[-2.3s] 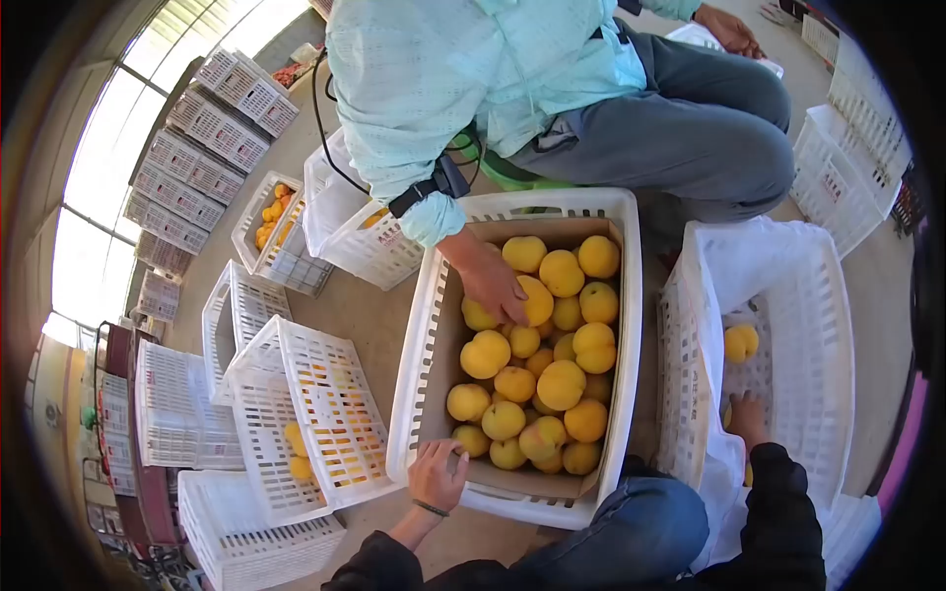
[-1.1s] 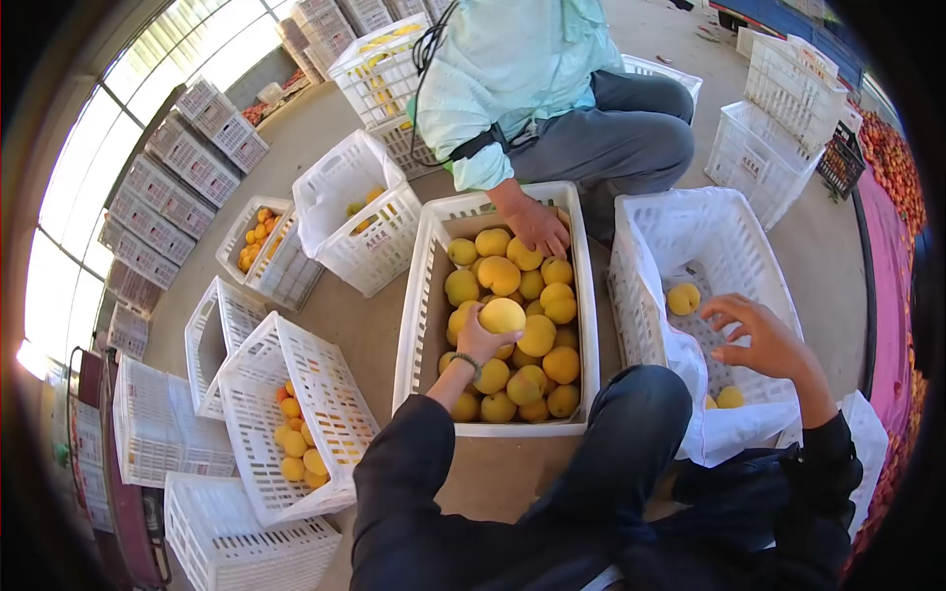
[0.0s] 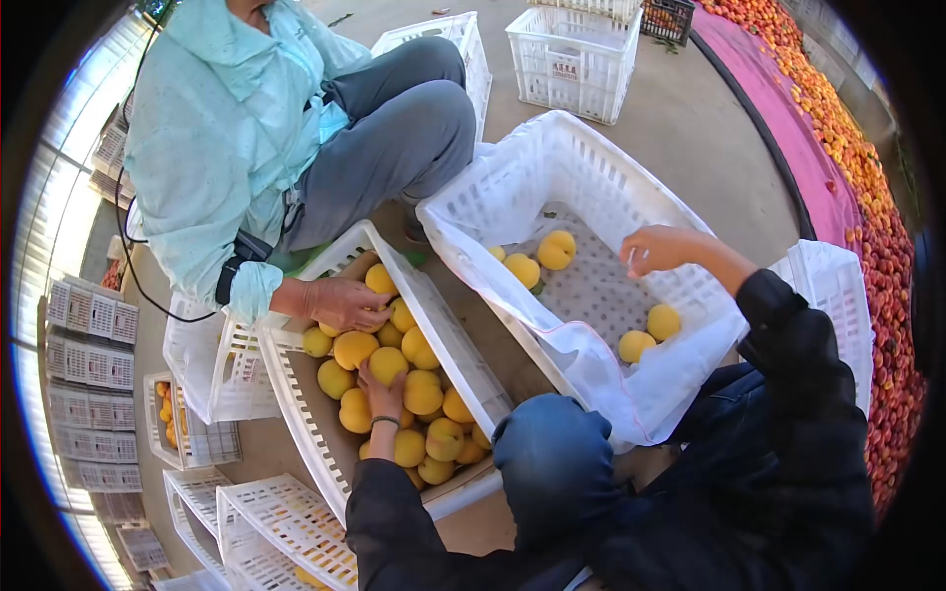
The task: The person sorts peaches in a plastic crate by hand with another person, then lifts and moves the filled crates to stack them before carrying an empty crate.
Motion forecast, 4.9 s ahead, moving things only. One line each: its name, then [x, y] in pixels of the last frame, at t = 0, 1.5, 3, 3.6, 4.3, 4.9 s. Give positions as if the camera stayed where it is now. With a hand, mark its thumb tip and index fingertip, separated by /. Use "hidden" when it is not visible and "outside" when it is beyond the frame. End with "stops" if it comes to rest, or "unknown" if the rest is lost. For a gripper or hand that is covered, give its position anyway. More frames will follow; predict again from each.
yellow peach: [387, 366] [416, 394] stops
yellow peach: [557, 248] [484, 253] [382, 441] [398, 427] stops
left hand: [402, 375]/[365, 358] [474, 439]/[435, 412] [407, 453]/[362, 428] [423, 443]/[378, 410] stops
right hand: [634, 279]/[630, 265] [501, 221]/[474, 239] [428, 423]/[421, 405] [416, 400]/[394, 371] [429, 390]/[397, 360] [390, 397]/[359, 370]

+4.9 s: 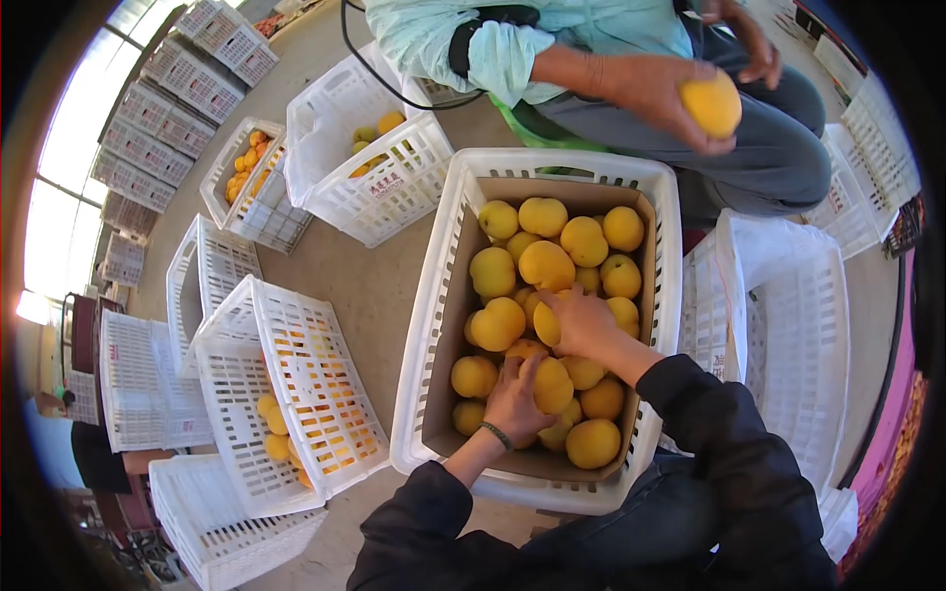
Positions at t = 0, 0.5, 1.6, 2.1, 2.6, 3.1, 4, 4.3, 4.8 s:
yellow peach: [550, 384] [548, 384] [567, 397] stops
left hand: [553, 415]/[542, 353] [552, 417]/[543, 356] [569, 422]/[573, 368] stops
right hand: [561, 348]/[549, 294] [540, 319]/[545, 296] [580, 337]/[571, 285] [562, 345]/[568, 285] [554, 338]/[561, 286] [555, 341]/[541, 291] [546, 338]/[532, 305] [545, 339]/[556, 299] [548, 345]/[543, 292]

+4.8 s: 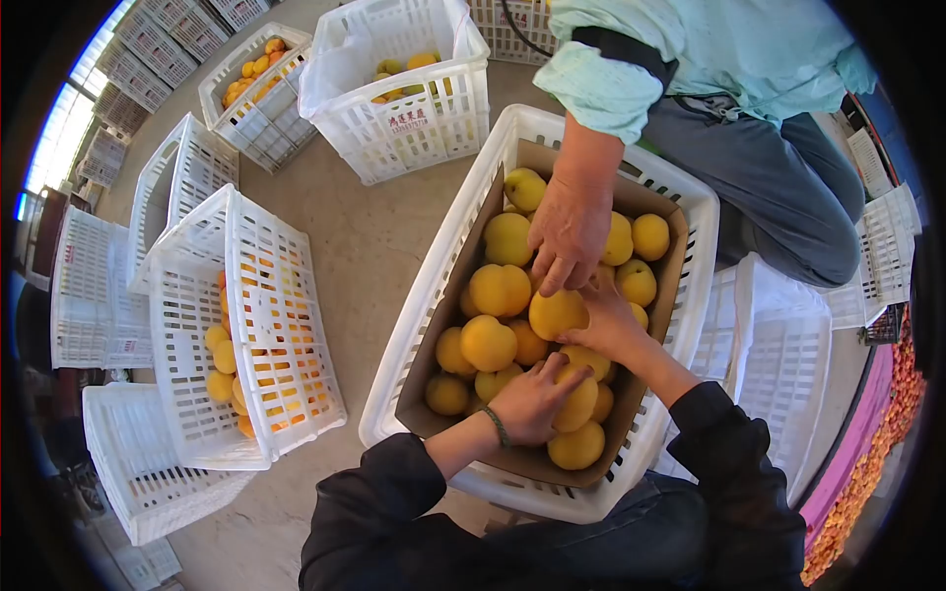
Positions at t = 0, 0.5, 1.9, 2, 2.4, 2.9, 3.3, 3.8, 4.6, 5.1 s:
yellow peach: [573, 399] [572, 397] [542, 387] [542, 389] [549, 389] [549, 387] [532, 402] [496, 429] stops
yellow peach: hidden hidden hidden hidden hidden [735, 518] [735, 518] [735, 518] [684, 486] [768, 450]
left hand: [558, 420]/[591, 368] [562, 429]/[588, 369] [546, 395]/[515, 362] [547, 397]/[516, 364] [534, 418]/[552, 364] [548, 421]/[545, 359] [526, 436]/[536, 377] [476, 443]/[507, 403] [530, 476]/[532, 455] [531, 478]/[528, 454]
right hand: [563, 336]/[570, 278] [610, 331]/[616, 289] [713, 506]/[718, 478] [713, 507]/[719, 480] [736, 505]/[741, 480] [735, 499]/[739, 473] [725, 499]/[730, 473] [731, 488]/[735, 464] [673, 492]/[676, 473] [782, 421]/[763, 422]

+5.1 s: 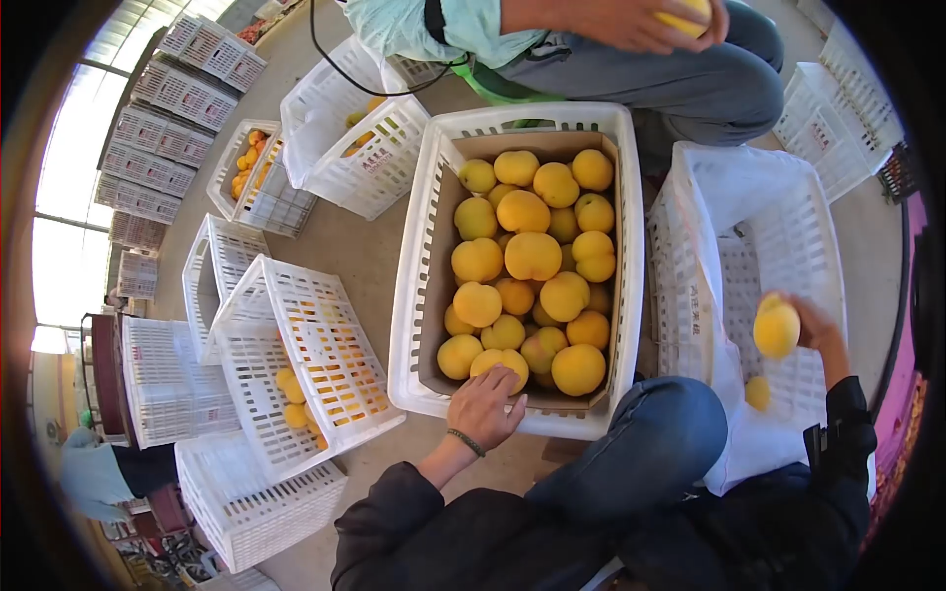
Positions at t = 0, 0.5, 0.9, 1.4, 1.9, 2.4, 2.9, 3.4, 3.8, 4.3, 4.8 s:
yellow peach: [776, 327] [552, 352] [525, 363] [594, 322] stops
yellow peach: [758, 393] [758, 393] [758, 393] [758, 393] [758, 393] [758, 393] [758, 393] [758, 393] [758, 393] [753, 401] [777, 305]
left hand: [521, 400]/[514, 380] [576, 385]/[531, 308] [530, 357]/[526, 340] [585, 292]/[587, 309] [591, 337]/[571, 343] [584, 348]/[580, 298] [594, 365]/[588, 310] [600, 354]/[575, 296] [609, 353]/[588, 298] [608, 348]/[584, 294] [582, 400]/[569, 356]
right hand: [783, 291]/[766, 301] [583, 304]/[583, 356] [785, 312]/[772, 312] [776, 333]/[764, 330] [783, 332]/[770, 328] [772, 336]/[763, 333] [767, 347]/[759, 340] [760, 350]/[752, 342] [771, 343]/[776, 332] [749, 407]/[748, 385] [803, 277]/[767, 287]

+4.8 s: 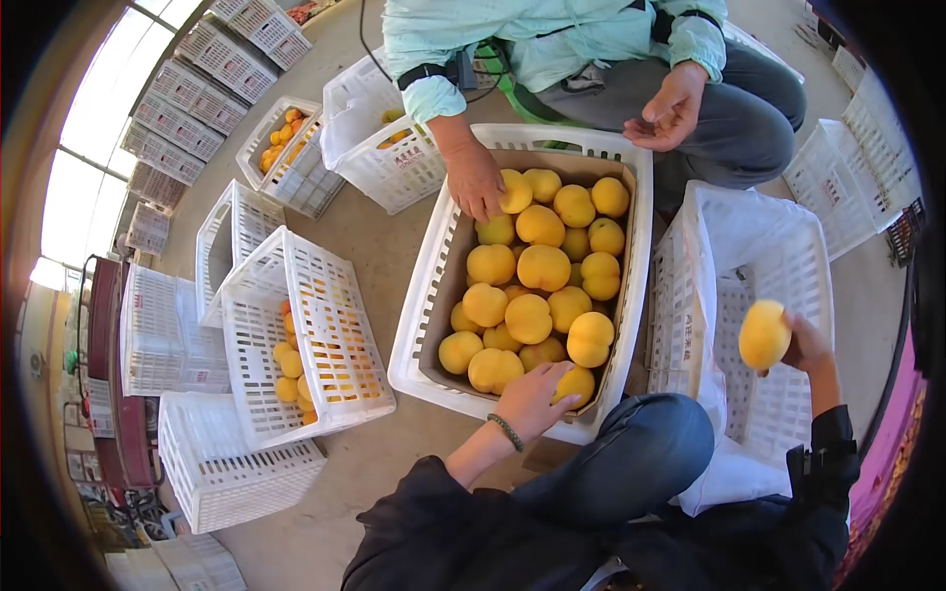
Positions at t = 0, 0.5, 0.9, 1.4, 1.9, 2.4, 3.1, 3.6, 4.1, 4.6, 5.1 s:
yellow peach: [764, 335] [585, 329] [456, 330] [543, 363] [537, 363] [541, 362] [541, 356] [545, 355] [529, 353] stops
yellow peach: [717, 297] [717, 297] [717, 297] [717, 297] [717, 297] [701, 289] [711, 313] [719, 335] [740, 319] [611, 302] [643, 305]
left hand: [573, 402]/[566, 360] [618, 361]/[580, 290] [462, 332]/[455, 308] [552, 371]/[539, 335] [542, 387]/[547, 337] [558, 384]/[568, 340] [562, 374]/[565, 320] [567, 365]/[564, 342] [634, 364]/[626, 315] [638, 345]/[604, 274] [665, 336]/[638, 266]
right hand: [790, 310]/[756, 318] [613, 299]/[587, 341] [691, 344]/[684, 339] [688, 353]/[680, 348] [761, 305]/[756, 299] [687, 304]/[695, 277] [695, 338]/[699, 312] [714, 340]/[719, 316] [781, 324]/[737, 276] [704, 320]/[685, 304] [670, 309]/[657, 290]

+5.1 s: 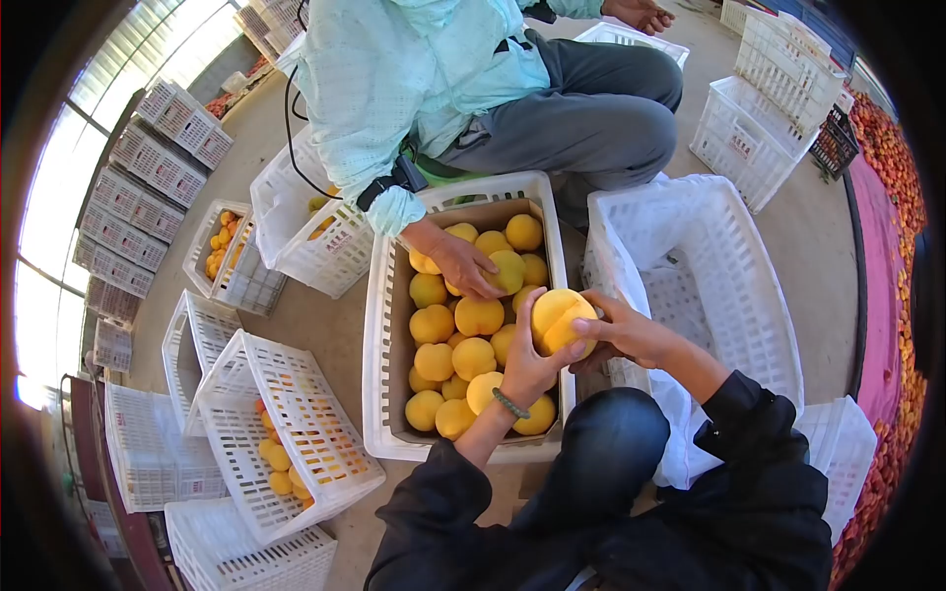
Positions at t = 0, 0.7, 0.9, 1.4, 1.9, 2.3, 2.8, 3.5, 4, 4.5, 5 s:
yellow peach: [563, 322] [563, 307] [557, 302] [559, 308] [572, 322] [587, 330] [602, 343] [604, 312] [528, 306] [457, 326] [344, 360]
split greenish-yellow peach: hidden [653, 271] [653, 271] [613, 273] [618, 282] [686, 262] [684, 291] [678, 310] [604, 347] [501, 370] [384, 378]
left hand: [583, 343]/[544, 291] [559, 305]/[567, 286] [557, 296]/[567, 284] [562, 292]/[575, 290] [574, 306]/[581, 299] [566, 302]/[587, 301] [578, 315]/[600, 310] [567, 301]/[617, 301] [494, 318]/[551, 295] [427, 352]/[471, 315] [325, 386]/[345, 348]
right hand: [577, 320]/[570, 306] [683, 238]/[668, 248] [685, 278]/[682, 280] [627, 288]/[618, 264] [624, 295]/[628, 272] [685, 275]/[692, 250] [680, 317]/[695, 269] [696, 300]/[676, 297] [601, 393]/[618, 312] [515, 419]/[517, 340] [586, 377]/[574, 339]

